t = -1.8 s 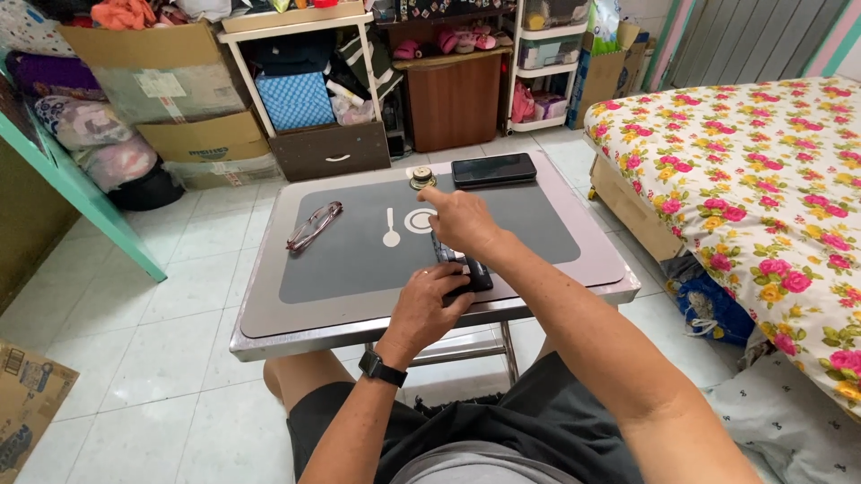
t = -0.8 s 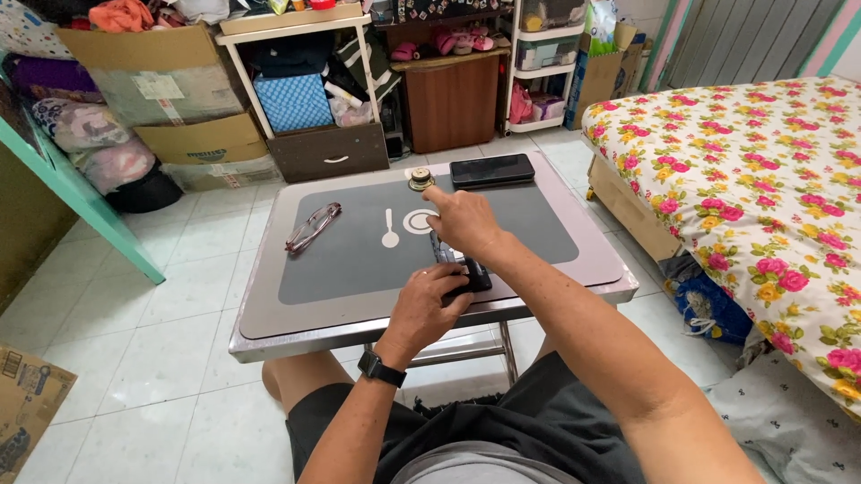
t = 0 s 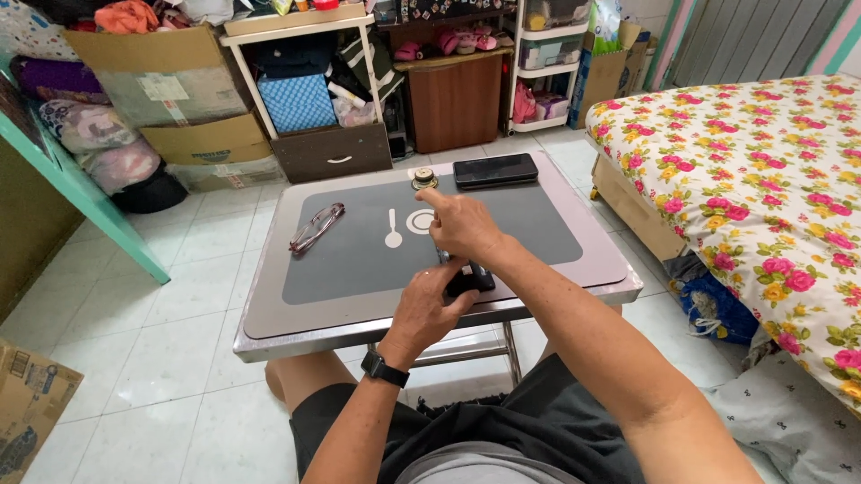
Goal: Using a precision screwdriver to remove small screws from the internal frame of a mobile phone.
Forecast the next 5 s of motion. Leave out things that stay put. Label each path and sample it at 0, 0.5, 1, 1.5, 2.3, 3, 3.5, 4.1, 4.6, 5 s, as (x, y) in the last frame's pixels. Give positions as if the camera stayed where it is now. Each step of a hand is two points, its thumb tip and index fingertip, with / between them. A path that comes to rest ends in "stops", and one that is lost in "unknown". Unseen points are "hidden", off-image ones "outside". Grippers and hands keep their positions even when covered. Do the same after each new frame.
left hand: (479, 294)/(471, 262) (473, 295)/(473, 285) (473, 296)/(472, 284) (475, 295)/(473, 283) (471, 293)/(471, 281) (462, 306)/(460, 297) (410, 218)/(419, 216) (436, 196)/(443, 183) (438, 203)/(442, 187) (436, 207)/(437, 183)
right hand: (438, 223)/(416, 197) (435, 222)/(417, 201) (439, 220)/(424, 196) (440, 221)/(419, 197) (435, 218)/(418, 192) (443, 211)/(422, 193) (442, 210)/(421, 189) (439, 217)/(445, 217) (436, 223)/(446, 233) (438, 227)/(449, 238)

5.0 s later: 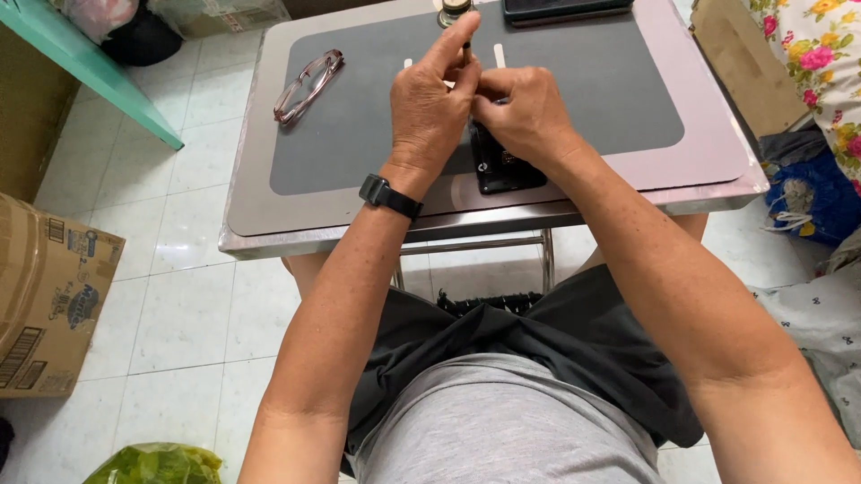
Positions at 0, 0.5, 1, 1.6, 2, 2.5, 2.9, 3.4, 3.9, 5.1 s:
gold precision screwdriver: (468, 65) (466, 61) (432, 96) (443, 123) (445, 139) (475, 144) (494, 132) (494, 129) hidden hidden
left hand: (473, 62)/(477, 17) (467, 72)/(471, 9) (432, 89)/(402, 34) (445, 122)/(419, 68) (448, 142)/(420, 87) (475, 155)/(482, 109) (480, 139)/(496, 116) (493, 139)/(495, 116) (501, 144)/(499, 110) (504, 142)/(496, 133)
right hand: (474, 95)/(489, 112) (504, 126)/(503, 106) (523, 158)/(521, 137) (515, 167)/(517, 137) (515, 168)/(518, 139) (517, 167)/(520, 138) (517, 166)/(522, 136) (517, 165)/(524, 138) (520, 165)/(530, 142) (518, 169)/(522, 143)

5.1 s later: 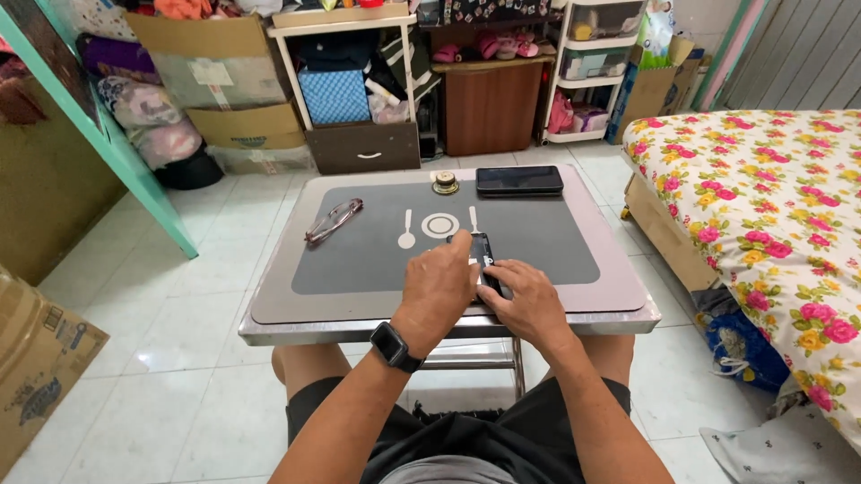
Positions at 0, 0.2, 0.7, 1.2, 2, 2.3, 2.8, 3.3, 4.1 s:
left hand: (467, 267)/(462, 260) (467, 271)/(467, 258) (474, 278)/(476, 257) (471, 274)/(474, 248) (464, 266)/(477, 247) (469, 273)/(486, 245) (467, 282)/(490, 247) (466, 272)/(475, 234) (464, 267)/(463, 242)

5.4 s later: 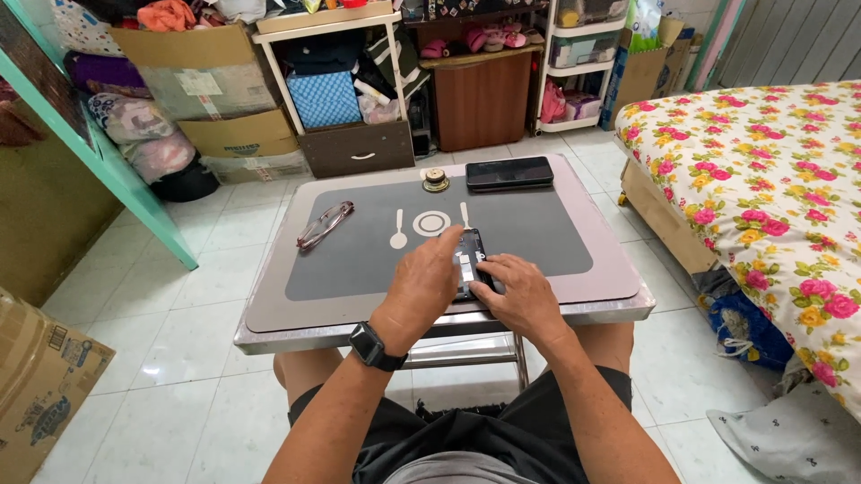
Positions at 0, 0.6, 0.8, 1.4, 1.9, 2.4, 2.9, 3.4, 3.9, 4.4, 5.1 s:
left hand: (455, 273)/(464, 233) (454, 268)/(457, 230) (454, 273)/(464, 236) (457, 261)/(452, 243) (456, 269)/(466, 238) (457, 272)/(446, 220) (450, 267)/(451, 244) (451, 265)/(460, 238) (457, 268)/(460, 236) (456, 261)/(451, 246) (454, 268)/(467, 232)

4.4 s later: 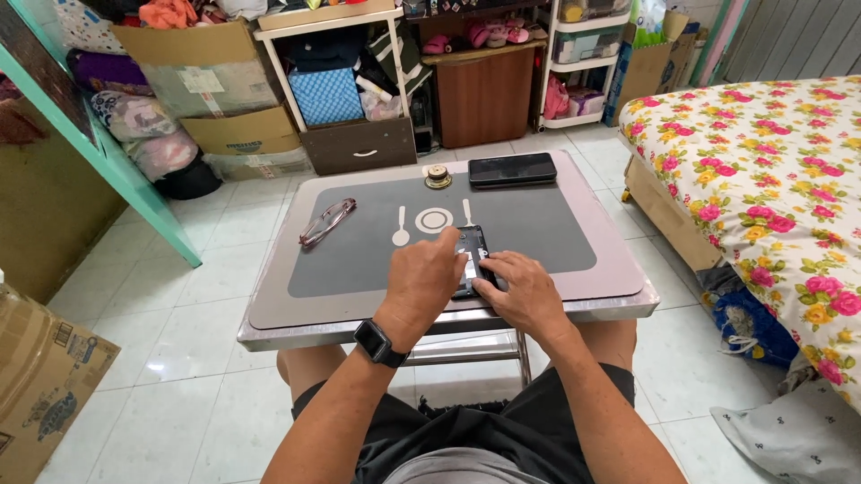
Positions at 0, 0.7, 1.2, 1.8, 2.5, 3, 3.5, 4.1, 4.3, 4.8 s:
left hand: (458, 258)/(453, 243) (456, 265)/(469, 228) (457, 270)/(475, 232) (459, 262)/(457, 233) (451, 257)/(450, 231) (453, 265)/(467, 227) (455, 261)/(462, 228) (459, 264)/(465, 243) (456, 259)/(455, 242) (458, 263)/(469, 236)

